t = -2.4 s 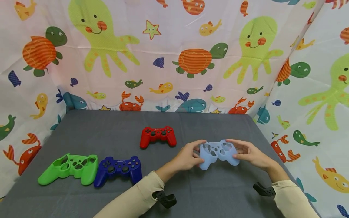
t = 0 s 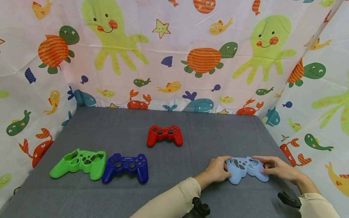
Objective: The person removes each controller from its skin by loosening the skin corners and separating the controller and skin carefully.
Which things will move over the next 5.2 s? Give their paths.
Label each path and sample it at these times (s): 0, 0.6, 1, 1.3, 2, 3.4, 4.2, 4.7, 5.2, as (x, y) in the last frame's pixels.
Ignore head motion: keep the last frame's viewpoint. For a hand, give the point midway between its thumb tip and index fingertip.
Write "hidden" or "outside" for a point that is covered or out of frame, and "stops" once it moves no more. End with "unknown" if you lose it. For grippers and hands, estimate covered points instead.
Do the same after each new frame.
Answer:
left hand: (232, 165) (230, 161) (221, 159) (216, 155) (184, 139) (151, 130) (153, 131) (153, 131) (155, 131)
right hand: (255, 162) (256, 156) (247, 151) (237, 147) (211, 141) (181, 131) (177, 132) (178, 132) (182, 132)

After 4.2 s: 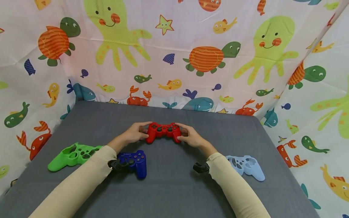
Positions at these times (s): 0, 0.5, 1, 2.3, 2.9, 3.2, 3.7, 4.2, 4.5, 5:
red game controller: (164, 131) (163, 130) (168, 130) (185, 142) (194, 149) (199, 153) (206, 158) (208, 160) (208, 163) (208, 164)
left hand: (152, 129) (152, 128) (155, 129) (171, 139) (181, 146) (186, 149) (192, 154) (194, 157) (194, 160) (194, 161)
right hand: (177, 130) (177, 130) (182, 130) (199, 142) (209, 149) (214, 153) (220, 158) (221, 161) stops

